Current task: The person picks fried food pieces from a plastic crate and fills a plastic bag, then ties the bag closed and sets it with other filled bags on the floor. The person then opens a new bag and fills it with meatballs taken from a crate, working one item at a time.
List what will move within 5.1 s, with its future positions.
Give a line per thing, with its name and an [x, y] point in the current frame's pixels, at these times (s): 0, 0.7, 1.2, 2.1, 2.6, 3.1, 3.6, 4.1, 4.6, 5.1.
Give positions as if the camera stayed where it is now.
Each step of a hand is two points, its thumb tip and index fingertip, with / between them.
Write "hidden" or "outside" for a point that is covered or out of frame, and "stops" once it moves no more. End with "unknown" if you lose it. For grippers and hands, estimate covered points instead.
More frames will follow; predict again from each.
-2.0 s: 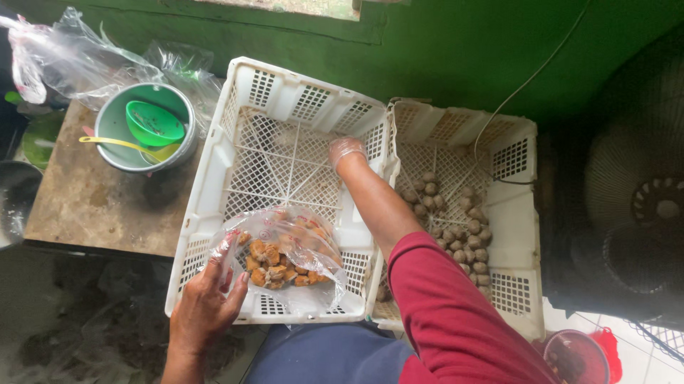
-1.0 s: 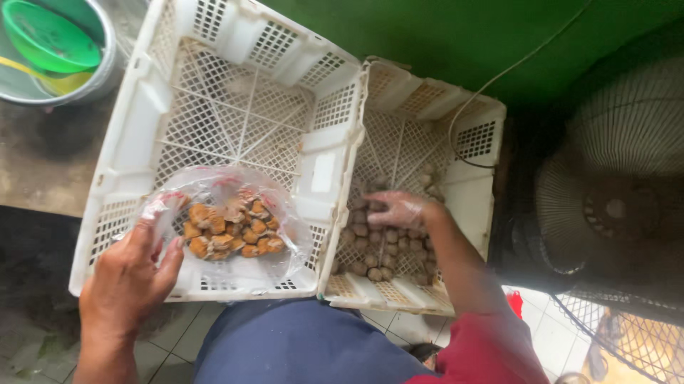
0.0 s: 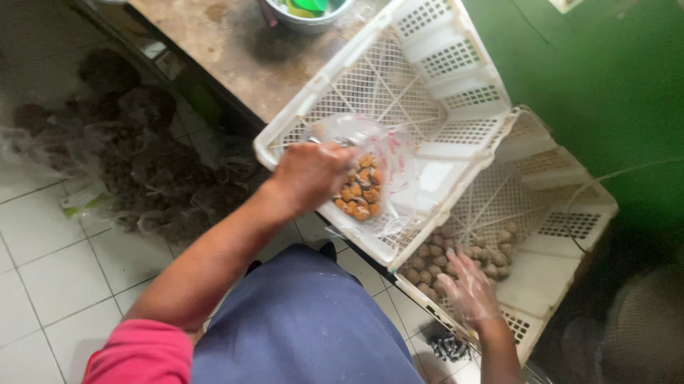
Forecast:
clear plastic bag of fried food pieces: [359, 179] [367, 165] [354, 164] [414, 119] [426, 137] [371, 164] [393, 164] [375, 162] stops
left hand: [345, 167]/[356, 156] [407, 231]/[397, 222] [418, 228]/[410, 204] [443, 23]/[433, 36] [487, 74]/[467, 85] [371, 62]/[370, 72] [397, 113]/[390, 115] [337, 171]/[330, 169] [336, 174]/[330, 171] [342, 176]/[335, 175]
right hand: [442, 277]/[453, 252] [457, 277]/[463, 277] [443, 276]/[451, 279] [430, 282]/[433, 279] [427, 285]/[429, 283] [428, 285]/[431, 282] [421, 294]/[421, 281] [453, 239]/[468, 226] [490, 224]/[501, 212] [412, 248]/[412, 228]

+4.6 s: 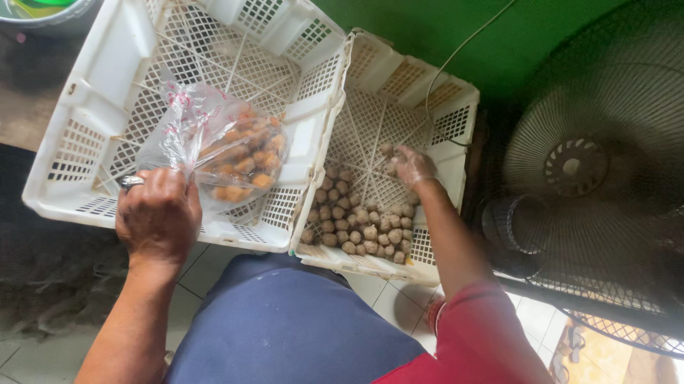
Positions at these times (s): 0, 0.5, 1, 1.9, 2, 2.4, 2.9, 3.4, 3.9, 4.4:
clear plastic bag of fried food pieces: [227, 151] [222, 153] [240, 154] outside outside outside outside outside [67, 363] [72, 353]
left hand: [192, 183]/[181, 183] [198, 182]/[188, 186] [244, 107]/[243, 125] unknown
right hand: [387, 157]/[395, 141] [325, 214]/[319, 194] [327, 245]/[324, 225] [325, 229]/[323, 208] [319, 232]/[323, 205] [218, 234]/[200, 190] [214, 182]/[215, 156] [203, 212]/[211, 187] [209, 207]/[223, 188] [204, 213]/[217, 192]

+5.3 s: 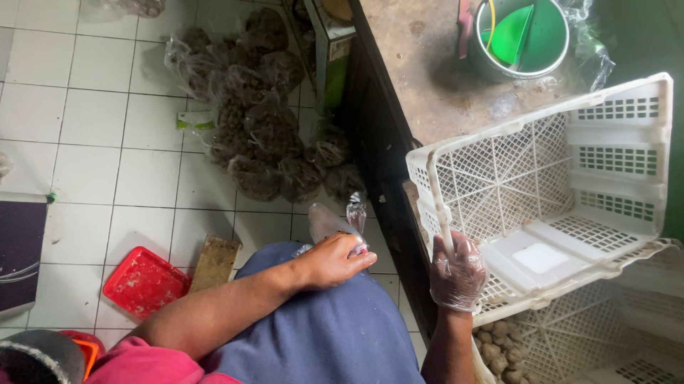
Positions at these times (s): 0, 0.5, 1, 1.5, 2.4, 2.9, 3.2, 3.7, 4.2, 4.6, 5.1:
clear plastic bag of fried food pieces: [335, 226] [343, 229] [303, 174] [278, 153] [275, 188] [217, 156] [155, 146] [2, 122] outside outside outside
left hand: [374, 258]/[352, 265] [382, 265]/[368, 260] [341, 218]/[363, 194] [274, 153]/[277, 134] [261, 197]/[257, 151] [186, 199]/[208, 164] [86, 201]/[124, 157] outside outside outside outside
right hand: [437, 236]/[448, 233] [441, 244]/[453, 237] [391, 244]/[408, 232] [333, 189]/[343, 158] [349, 197]/[357, 160] [294, 162]/[303, 129] [261, 137]/[275, 117] [44, 159]/[72, 143] outside/[8, 92] outside outside

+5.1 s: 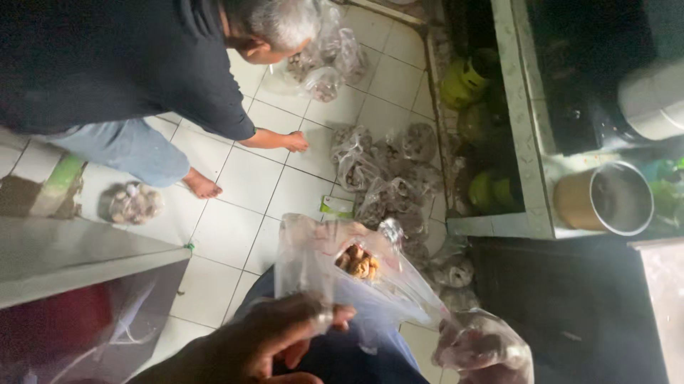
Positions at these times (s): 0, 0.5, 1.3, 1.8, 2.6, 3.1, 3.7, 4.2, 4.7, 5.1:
clear plastic bag of fried food pieces: [355, 272] [375, 322] [396, 293] [421, 254] [352, 5] outside outside outside outside outside
left hand: outside/[348, 308] outside/[376, 366] outside/[403, 353] [411, 254]/[406, 220] outside outside outside outside outside outside
right hand: [468, 369]/[455, 350] outside outside/[409, 380] [486, 309]/[488, 277] [416, 38]/[429, 25] outside outside outside outside outside

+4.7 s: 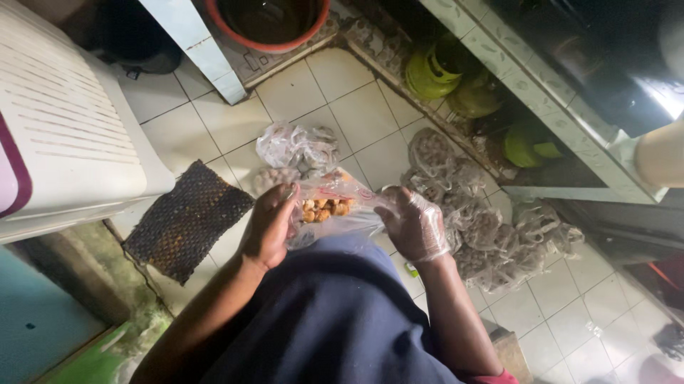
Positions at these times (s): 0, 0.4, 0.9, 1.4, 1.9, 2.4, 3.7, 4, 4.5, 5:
clear plastic bag of fried food pieces: [331, 209] [328, 218] [306, 213] [308, 215] [314, 222] [320, 212] [334, 224] stops
left hand: [294, 187]/[301, 198] [293, 203]/[305, 221] [274, 199]/[287, 211] [271, 202]/[281, 217] [281, 203]/[291, 220] [294, 206]/[302, 222] [317, 212]/[326, 221] [310, 212]/[318, 224] [295, 210]/[303, 226] [301, 217]/[306, 231]
right hand: [376, 210]/[386, 195] [362, 206]/[365, 203] [322, 230]/[323, 225] [330, 223]/[326, 219] [347, 221]/[344, 217] [345, 219]/[340, 216] [356, 230]/[350, 226] [368, 212]/[363, 210] [396, 231]/[390, 223] [386, 236]/[383, 228]

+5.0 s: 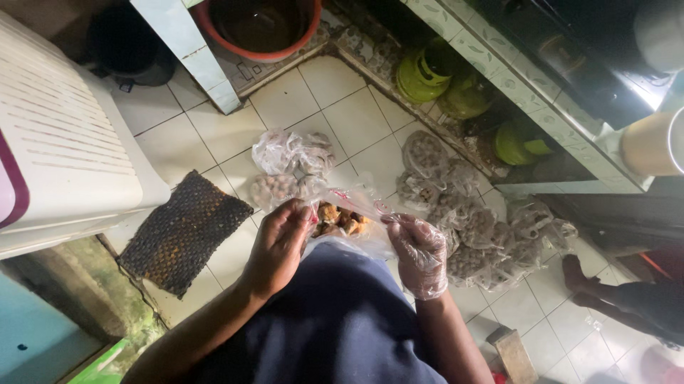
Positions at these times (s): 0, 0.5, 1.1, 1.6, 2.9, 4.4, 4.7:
clear plastic bag of fried food pieces: [344, 221] [345, 219] [339, 226] [330, 227] [364, 232] [463, 226] [462, 227]
left hand: [308, 211]/[313, 225] [310, 208]/[314, 221] [306, 214]/[309, 224] [298, 215]/[301, 226] [332, 213]/[336, 228] [438, 209]/[438, 221] [442, 209]/[440, 219]
right hand: [392, 228]/[388, 221] [387, 225]/[382, 218] [379, 232]/[374, 226] [366, 233]/[362, 226] [406, 238]/[401, 233] [492, 225]/[484, 222] [489, 227]/[480, 223]

